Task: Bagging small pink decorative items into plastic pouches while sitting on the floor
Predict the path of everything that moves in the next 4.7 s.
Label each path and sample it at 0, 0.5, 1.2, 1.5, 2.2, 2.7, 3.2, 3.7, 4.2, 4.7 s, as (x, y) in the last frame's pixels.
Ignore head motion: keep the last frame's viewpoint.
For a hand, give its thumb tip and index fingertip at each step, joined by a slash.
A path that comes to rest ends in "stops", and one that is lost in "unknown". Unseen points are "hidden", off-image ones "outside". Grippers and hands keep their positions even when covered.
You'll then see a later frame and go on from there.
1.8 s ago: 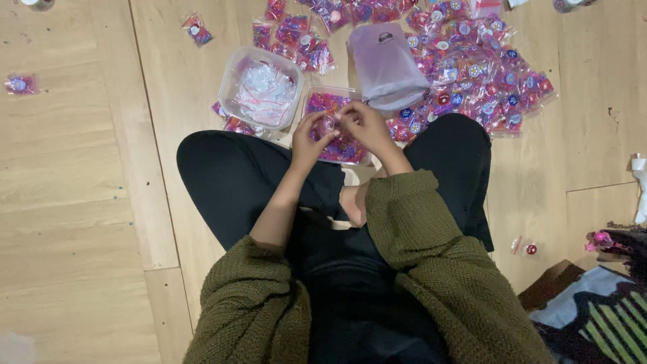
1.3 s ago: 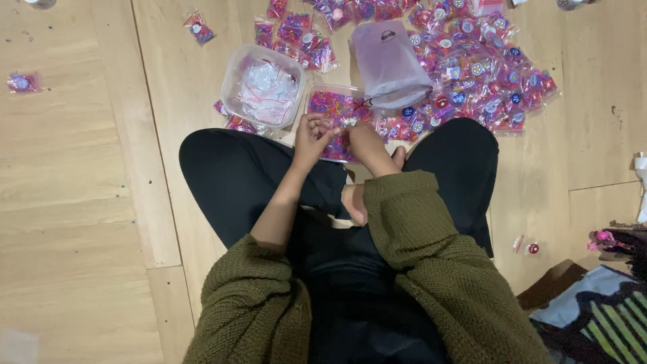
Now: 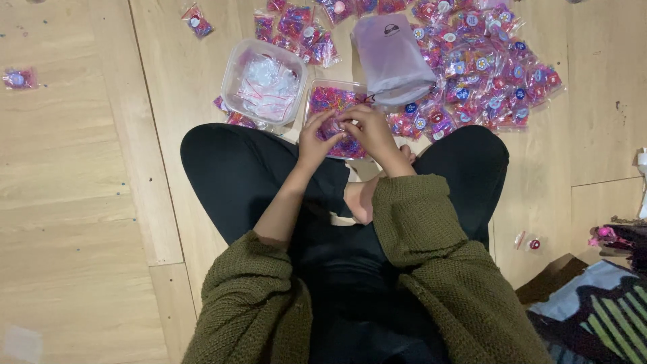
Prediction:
right hand: (342, 124)/(337, 118) (346, 119)/(339, 116) (353, 139)/(349, 132) (354, 118)/(351, 110) (341, 126)/(339, 118) (349, 125)/(348, 118) (346, 133)/(342, 129) (346, 129)/(342, 119) stops

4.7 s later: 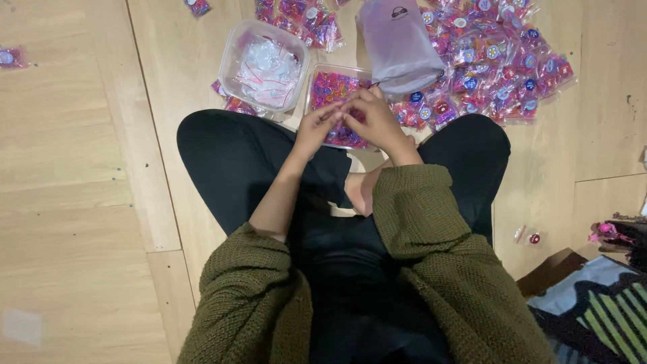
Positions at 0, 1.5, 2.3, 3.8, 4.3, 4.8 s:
left hand: (342, 113)/(342, 100) (343, 126)/(338, 99) (341, 114)/(325, 92) (347, 118)/(336, 94) (344, 116)/(343, 103) (340, 117)/(335, 105)

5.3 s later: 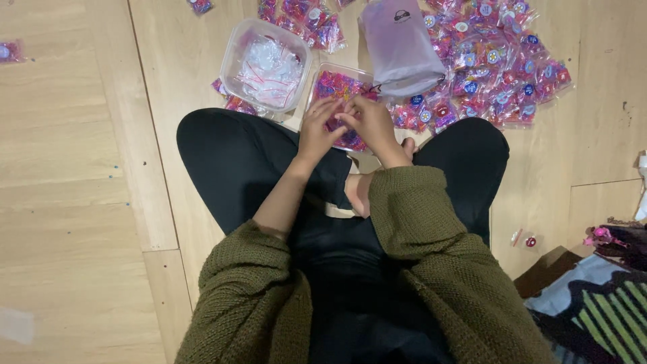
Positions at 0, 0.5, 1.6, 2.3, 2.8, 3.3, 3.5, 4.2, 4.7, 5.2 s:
small clear zip pouch with round sticker: (339, 115) (339, 111) (342, 108) (341, 110) (337, 106) (336, 110) (339, 112) (475, 89) hidden hidden
left hand: (345, 128)/(343, 99) (347, 122)/(340, 99) (351, 119)/(344, 94) (349, 119)/(342, 93) (341, 103)/(341, 94) (346, 109)/(347, 103) (347, 112)/(346, 106) (282, 116)/(280, 103) (401, 210)/(406, 209) (385, 282)/(400, 276)
right hand: (339, 118)/(345, 112) (344, 99)/(346, 96) (357, 105)/(355, 96) (354, 107)/(344, 92) (352, 103)/(352, 97) (350, 102)/(350, 95) (352, 102)/(353, 100) (473, 94)/(475, 95) (422, 45)/(422, 48) (284, 44)/(282, 43)

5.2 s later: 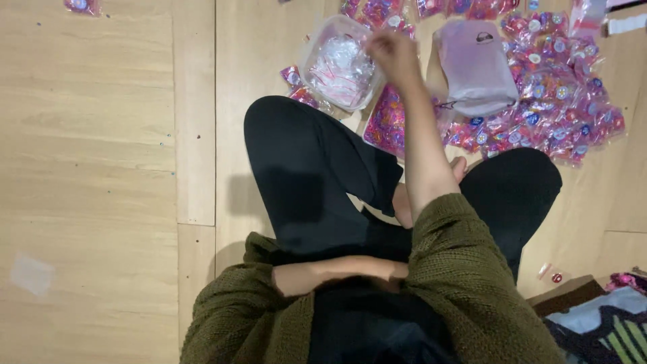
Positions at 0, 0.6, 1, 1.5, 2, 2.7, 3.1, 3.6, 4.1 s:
small clear zip pouch with round sticker: hidden (338, 67) (339, 69) (356, 76) (373, 88) (411, 131) (404, 130) (402, 123) (404, 122)
left hand: (404, 292)/(420, 288) (374, 274)/(383, 271) (316, 124)/(318, 113) (366, 95)/(355, 51) (385, 100)/(376, 68) (424, 153)/(431, 116) (411, 144)/(418, 116) (402, 131)/(412, 110) (407, 129)/(415, 113)
right hand: (367, 46)/(365, 44) (340, 67)/(338, 63) (349, 57)/(345, 52) (359, 64)/(364, 63) (380, 77)/(384, 75) (428, 129)/(434, 124) (415, 129)/(417, 124) (414, 120)/(413, 119) (417, 121)/(411, 119)

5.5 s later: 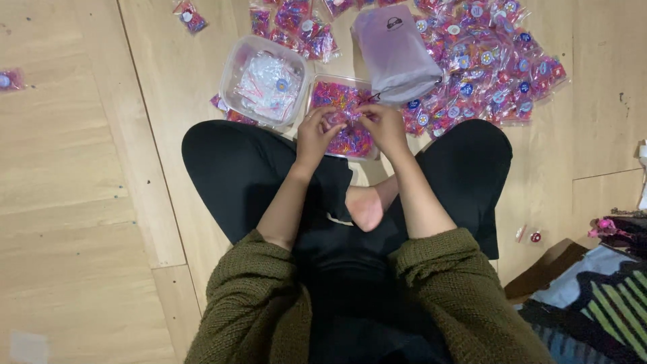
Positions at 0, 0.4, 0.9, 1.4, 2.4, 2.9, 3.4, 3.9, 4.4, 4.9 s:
right hand: (358, 118)/(355, 109) (353, 120)/(347, 111) (349, 121)/(345, 113) (343, 137)/(341, 119) (347, 125)/(341, 116) (344, 124)/(340, 112) (349, 124)/(343, 119) (344, 116)/(343, 109) (344, 115)/(348, 113) (342, 120)/(345, 115)

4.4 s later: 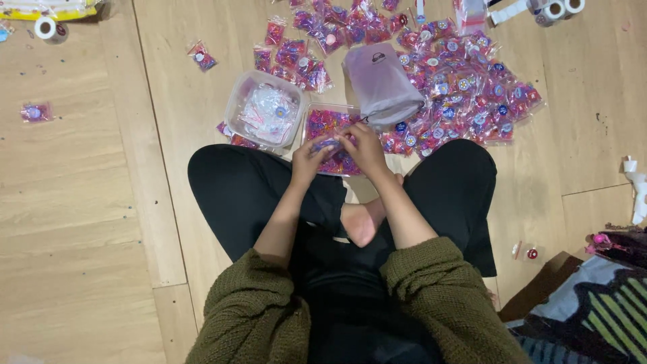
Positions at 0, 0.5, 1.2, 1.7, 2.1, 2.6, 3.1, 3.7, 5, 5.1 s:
left hand: (332, 147)/(328, 135) (330, 148)/(327, 142) (330, 143)/(322, 129) (338, 154)/(333, 128) (335, 150)/(329, 124) (337, 143)/(324, 121) (340, 142)/(325, 123) (341, 147)/(329, 127) (341, 148)/(325, 117) (341, 147)/(326, 120)
right hand: (337, 138)/(341, 136) (336, 142)/(339, 138) (342, 134)/(346, 125) (330, 144)/(333, 136) (330, 144)/(330, 133) (340, 130)/(338, 125) (351, 156)/(346, 151) (346, 136)/(347, 128) (347, 142)/(340, 138) (347, 144)/(341, 139)

